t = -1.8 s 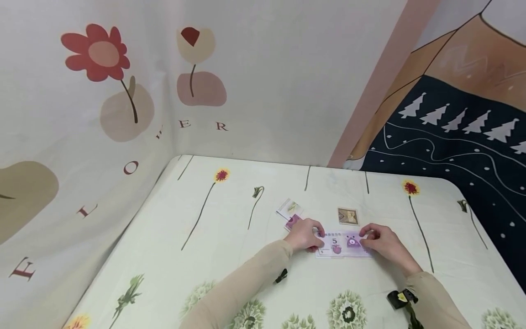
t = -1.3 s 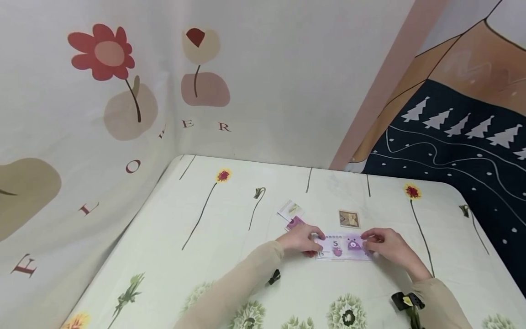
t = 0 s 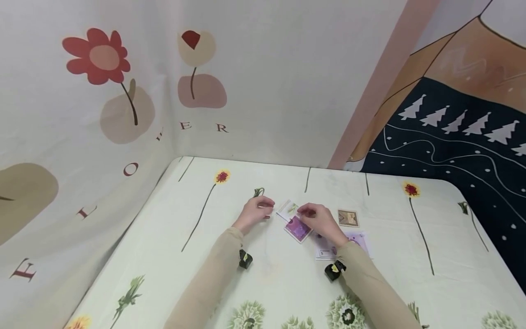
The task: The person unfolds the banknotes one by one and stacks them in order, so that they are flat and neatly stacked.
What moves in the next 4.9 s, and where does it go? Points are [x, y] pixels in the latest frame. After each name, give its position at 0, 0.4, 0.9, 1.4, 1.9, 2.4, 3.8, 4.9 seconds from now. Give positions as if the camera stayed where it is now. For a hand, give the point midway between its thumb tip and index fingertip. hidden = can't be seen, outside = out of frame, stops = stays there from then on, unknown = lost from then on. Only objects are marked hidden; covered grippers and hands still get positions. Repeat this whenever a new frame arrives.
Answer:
pale green and white banknote: [288, 210] [287, 211] [286, 209] [286, 207] [286, 205] [285, 203] [289, 209] [308, 215]
left hand: [266, 208] [267, 208] [270, 209] [276, 207] [276, 202] [275, 198] [275, 199] [282, 207]
right hand: [293, 216] [287, 209] [285, 207] [285, 208] [285, 206] [281, 203] [294, 208] [323, 214]

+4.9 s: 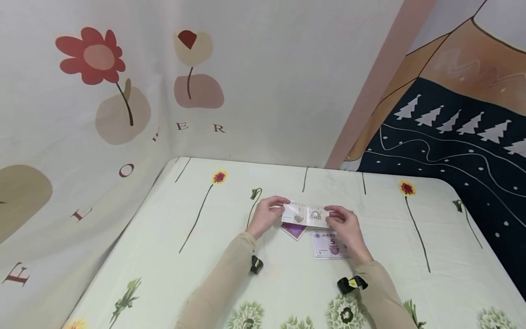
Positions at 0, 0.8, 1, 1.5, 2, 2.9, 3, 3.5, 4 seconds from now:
pale green and white banknote: [306, 215] [319, 218] [325, 220] [330, 223] [336, 231] [339, 236] stops
left hand: [280, 207] [294, 212] [298, 216] [305, 222] [312, 232] [315, 238] stops
right hand: [321, 214] [336, 217] [340, 219] [347, 221] [351, 227] [352, 236] stops

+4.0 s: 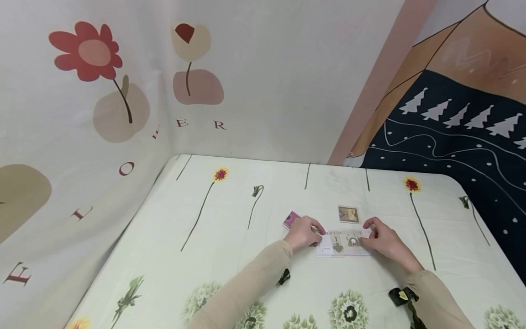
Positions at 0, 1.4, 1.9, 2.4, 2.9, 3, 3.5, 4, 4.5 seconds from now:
pale green and white banknote: [344, 242] [355, 246] stops
dark purple banknote: [291, 220] [291, 220] [291, 220] [299, 228] [299, 224] [299, 225] [301, 227] stops
left hand: [316, 238] [293, 221] [280, 214] [277, 217] [280, 221] [281, 222] [282, 221] [286, 220] [286, 217]
right hand: [356, 235] [328, 226] [307, 227] [295, 224] stops

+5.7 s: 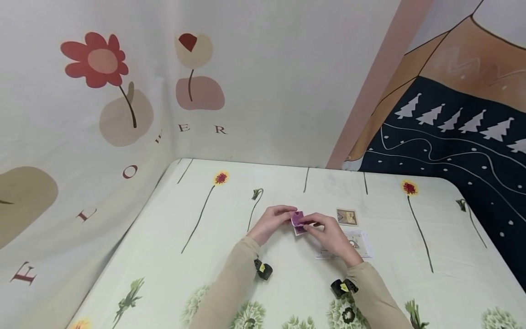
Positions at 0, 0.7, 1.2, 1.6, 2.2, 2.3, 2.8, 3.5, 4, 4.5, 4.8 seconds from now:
dark purple banknote: [299, 222] [309, 216] [312, 215] [315, 217] [324, 220] [326, 220] [335, 224] [340, 232] [342, 239] stops
left hand: [288, 213] [297, 214] [296, 211] [297, 212] [302, 218] [304, 219] [310, 222] [315, 232] [319, 238] stops
right hand: [294, 225] [310, 210] [315, 211] [323, 214] [338, 218] [340, 218] [348, 219] [353, 229] [354, 234] stops

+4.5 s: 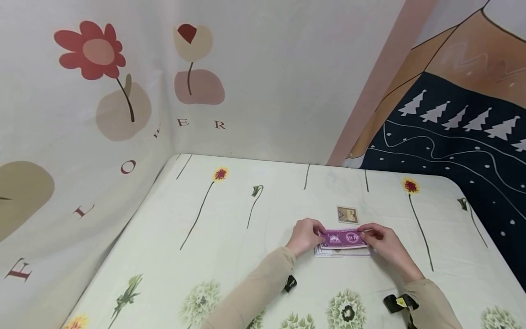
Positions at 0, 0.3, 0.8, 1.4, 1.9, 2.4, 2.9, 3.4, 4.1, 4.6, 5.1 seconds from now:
left hand: [319, 238] [320, 239] [319, 240] [318, 241] [318, 236] [324, 230] [326, 221] [331, 214] [338, 215] [337, 214] [336, 211]
right hand: [354, 234] [354, 235] [353, 238] [354, 239] [353, 234] [350, 220] [347, 216] stops

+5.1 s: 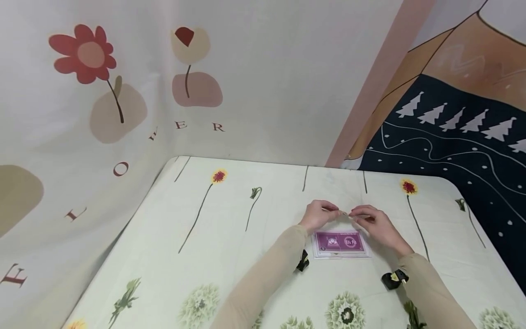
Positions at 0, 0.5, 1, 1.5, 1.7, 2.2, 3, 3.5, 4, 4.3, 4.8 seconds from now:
brown banknote: [344, 216] [345, 215] [343, 217] [342, 219] [343, 217] [342, 215] [341, 218] [343, 223] [342, 232] [341, 237] [341, 241]
left hand: [334, 212] [335, 209] [331, 211] [333, 216] [331, 214] [324, 210] [320, 215] [321, 220] [319, 230] [318, 235] [319, 239]
right hand: [347, 217] [347, 211] [342, 210] [337, 213] [338, 213] [347, 207] [351, 217] [354, 220] [353, 230] [351, 233] [351, 236]

